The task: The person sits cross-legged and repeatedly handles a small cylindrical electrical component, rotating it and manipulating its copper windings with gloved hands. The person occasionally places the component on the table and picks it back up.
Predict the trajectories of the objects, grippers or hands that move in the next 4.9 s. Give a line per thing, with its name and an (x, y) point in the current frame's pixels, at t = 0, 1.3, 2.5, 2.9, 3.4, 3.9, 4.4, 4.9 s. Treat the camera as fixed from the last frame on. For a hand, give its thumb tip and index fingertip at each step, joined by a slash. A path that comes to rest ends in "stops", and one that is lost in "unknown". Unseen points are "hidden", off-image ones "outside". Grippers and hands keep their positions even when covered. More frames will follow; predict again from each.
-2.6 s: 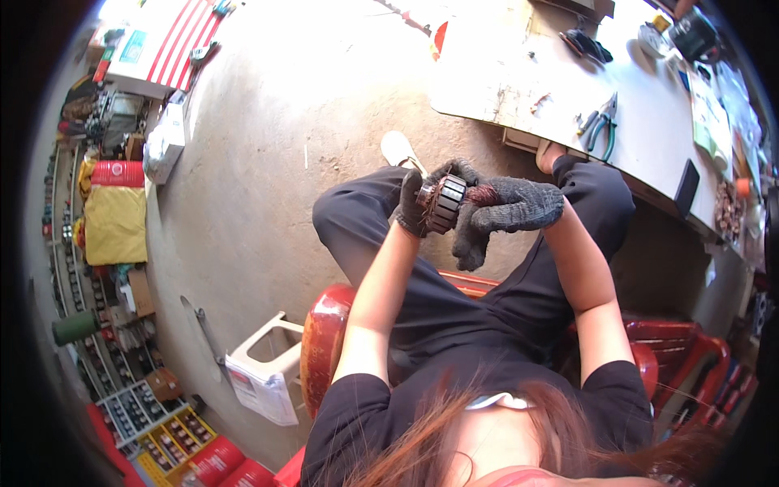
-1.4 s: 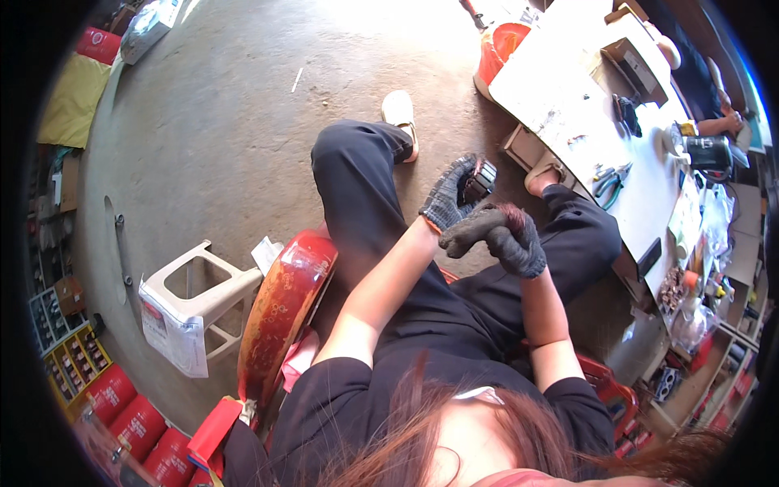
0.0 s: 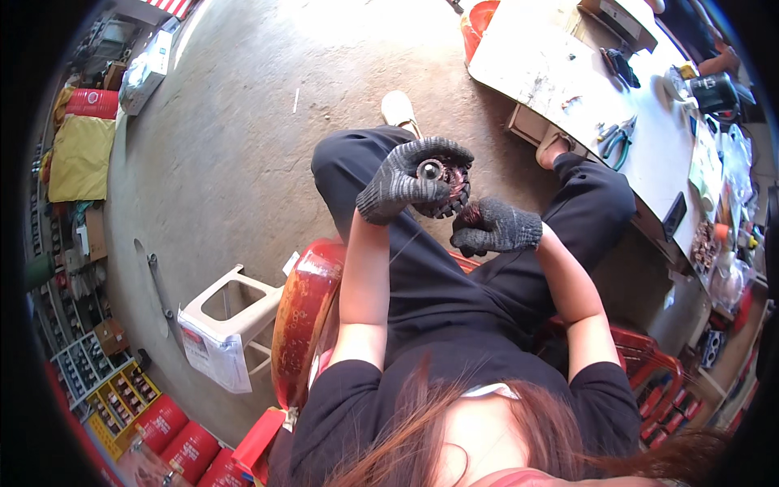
cylindrical motor armature: (443, 186) (465, 189) (435, 217) (438, 199) (423, 179) (450, 167) (466, 181) (446, 179)
coil of copper wire: (470, 215) hidden (474, 251) (479, 266) (478, 255) (476, 244) (557, 130) (509, 187)
left hand: (449, 191)/(465, 158) (451, 170)/(476, 161) (379, 213)/(411, 151) (394, 215)/(434, 143) (391, 183)/(405, 125) (437, 145)/(445, 124) (453, 162)/(468, 142) (465, 187)/(451, 146)
right hand: (456, 236)/(465, 244) (592, 133)/(553, 118) (472, 283)/(470, 267) (487, 291)/(483, 275) (498, 263)/(495, 245) (474, 297)/(456, 285) (595, 125)/(542, 75) (462, 167)/(459, 193)

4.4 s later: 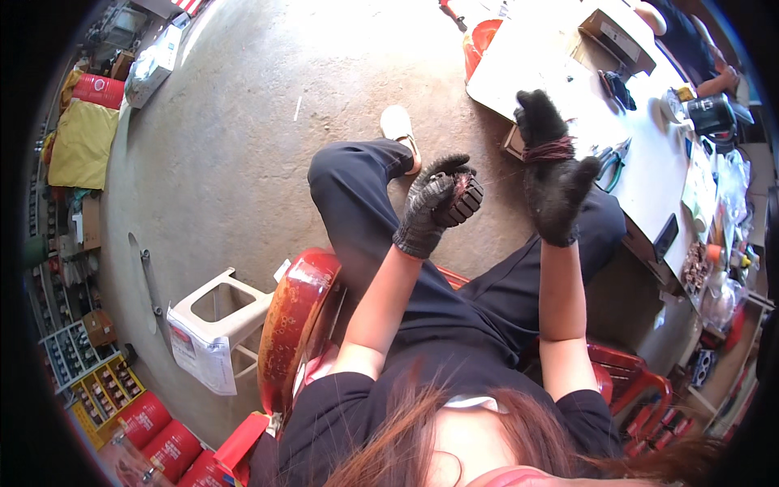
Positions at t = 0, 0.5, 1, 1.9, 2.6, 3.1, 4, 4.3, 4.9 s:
cylindrical motor armature: (459, 197) (438, 194) (418, 182) (442, 183) (430, 195) (445, 182) (439, 193) (463, 205) (461, 211)
coil of copper wire: (549, 151) (500, 205) (458, 248) (561, 229) (472, 263) (518, 267) (464, 236) (483, 234) (581, 179)
left hand: (447, 178)/(462, 159) (458, 203)/(446, 163) (393, 160)/(426, 144) (420, 162)/(446, 160) (443, 212)/(449, 158) (428, 157)/(446, 157) (447, 184)/(457, 163) (462, 192)/(479, 184) (449, 188)/(475, 186)
right hand: (586, 146)/(538, 96) (455, 184)/(451, 209) (455, 263)/(457, 283) (670, 241)/(624, 195) (468, 311)/(460, 289) (604, 272)/(518, 239) (449, 269)/(460, 256) (480, 293)/(465, 278) (651, 196)/(593, 134)

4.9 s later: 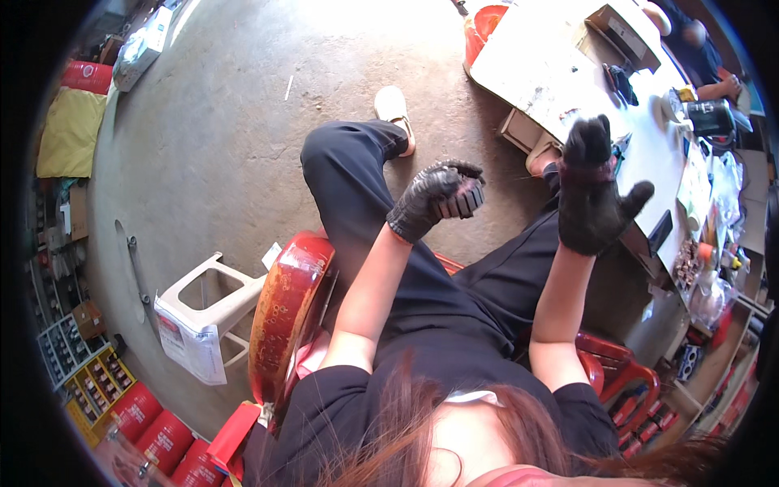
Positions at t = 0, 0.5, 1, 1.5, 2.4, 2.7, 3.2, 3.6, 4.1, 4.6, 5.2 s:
cylindrical motor armature: (463, 196) (437, 163) (456, 191) (448, 184) (457, 178) (453, 192) (439, 199) (433, 171) (465, 201) (457, 218) (393, 154)
coil of copper wire: (588, 172) (456, 246) (574, 199) (632, 166) (543, 256) (616, 185) (473, 251) (532, 234) (554, 155) (489, 218) (487, 293)
left hand: (451, 172)/(476, 172) (452, 163)/(444, 131) (468, 187)/(472, 171) (434, 164)/(461, 157) (442, 153)/(455, 153) (441, 165)/(468, 165) (459, 212)/(470, 177) (414, 146)/(442, 147) (480, 214)/(480, 176) (461, 228)/(479, 189) (369, 131)/(404, 127)
right hand: (657, 194)/(602, 127) (451, 278)/(446, 256) (661, 210)/(591, 168) (689, 201)/(649, 116) (629, 266)/(556, 226) (676, 214)/(634, 137) (489, 260)/(466, 271) (594, 255)/(523, 247) (549, 160)/(524, 142) (472, 239)/(481, 250) (507, 327)/(489, 329)

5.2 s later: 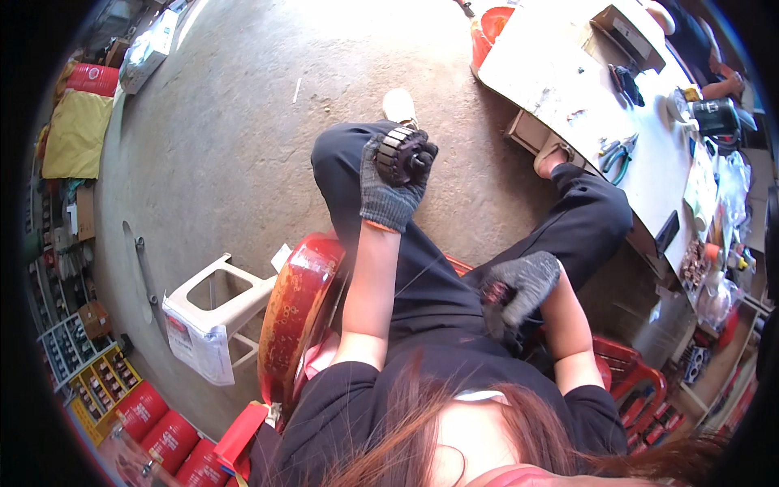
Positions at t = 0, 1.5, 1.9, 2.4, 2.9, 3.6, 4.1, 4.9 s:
cylindrical motor armature: (403, 156) (472, 210) (477, 212) (447, 203) (463, 225) (480, 234) (475, 225) (479, 239)
coil of copper wire: (497, 293) (563, 177) (516, 179) (532, 185) (552, 178) (540, 178) (536, 204) (551, 187)
left hand: (378, 134)/(413, 130) (463, 186)/(492, 175) (491, 221)/(498, 188) (454, 195)/(465, 176) (476, 237)/(485, 197) (490, 249)/(509, 217) (493, 232)/(499, 209) (491, 254)/(508, 222)
right hand: (516, 328)/(498, 329) (625, 188)/(580, 134) (500, 199)/(494, 177) (549, 156)/(497, 183) (568, 154)/(524, 169) (573, 160)/(518, 140) (564, 176)/(539, 146) (526, 184)/(510, 163)

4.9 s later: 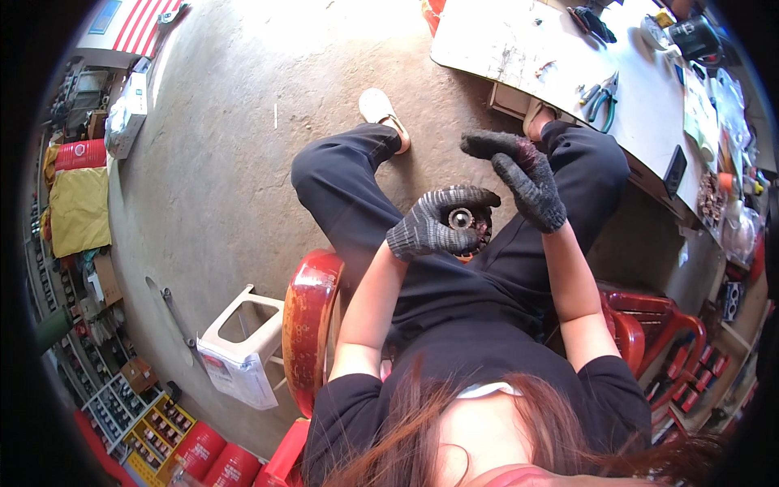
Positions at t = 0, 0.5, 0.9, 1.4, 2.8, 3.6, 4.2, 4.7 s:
cylindrical motor armature: (465, 224) (451, 228) (444, 222) (439, 222) (417, 203) (431, 212) (441, 213) (445, 214)
coil of copper wire: (525, 153) (508, 171) (490, 173) (479, 166) (495, 168) (501, 171) (492, 170) (492, 171)
left hand: (480, 237)/(492, 199) (456, 232)/(479, 188) (458, 240)/(475, 191) (450, 240)/(467, 186) (424, 210)/(413, 155) (454, 236)/(426, 148) (454, 226)/(445, 150) (455, 227)/(450, 151)
right hand: (497, 157)/(476, 139) (489, 207)/(454, 158) (487, 199)/(446, 162) (465, 190)/(434, 156) (472, 175)/(450, 173) (469, 183)/(457, 183) (472, 186)/(455, 167) (467, 191)/(467, 184)

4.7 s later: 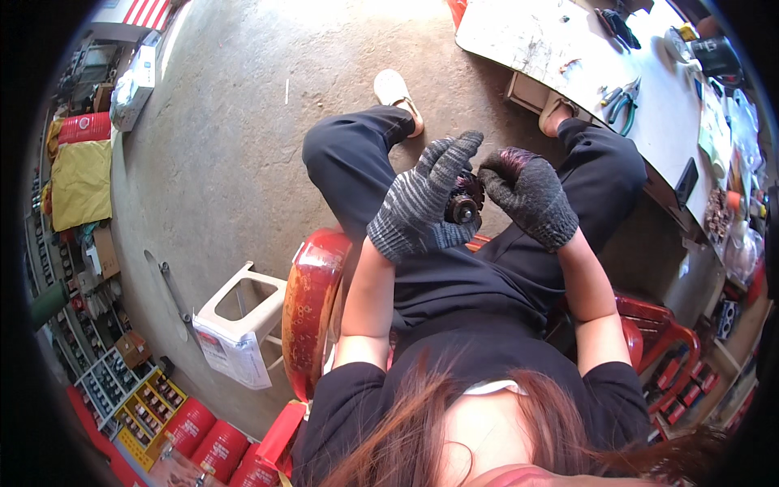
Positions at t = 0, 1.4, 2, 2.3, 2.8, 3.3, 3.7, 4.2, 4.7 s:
cylindrical motor armature: (464, 201) (453, 165) (457, 167) (455, 167) (461, 168) (454, 158) (460, 164) (457, 160) (467, 166)
coil of copper wire: (514, 162) (528, 171) (524, 178) (529, 173) (554, 157) (513, 179) (518, 181) (508, 166) hidden
left hand: (472, 215)/(476, 137) (427, 151)/(446, 132) (434, 158)/(447, 142) (445, 161)/(445, 137) (444, 157)/(448, 136) (432, 145)/(444, 135) (436, 148)/(447, 142) (444, 147)/(432, 126) (435, 136)/(461, 128)
right hand: (486, 180)/(487, 173) (505, 163)/(482, 182) (483, 183)/(481, 184) (477, 186)/(483, 175) (507, 155)/(508, 149) (469, 193)/(468, 184) (478, 193)/(474, 191) (483, 162)/(480, 180) (494, 186)/(482, 177)

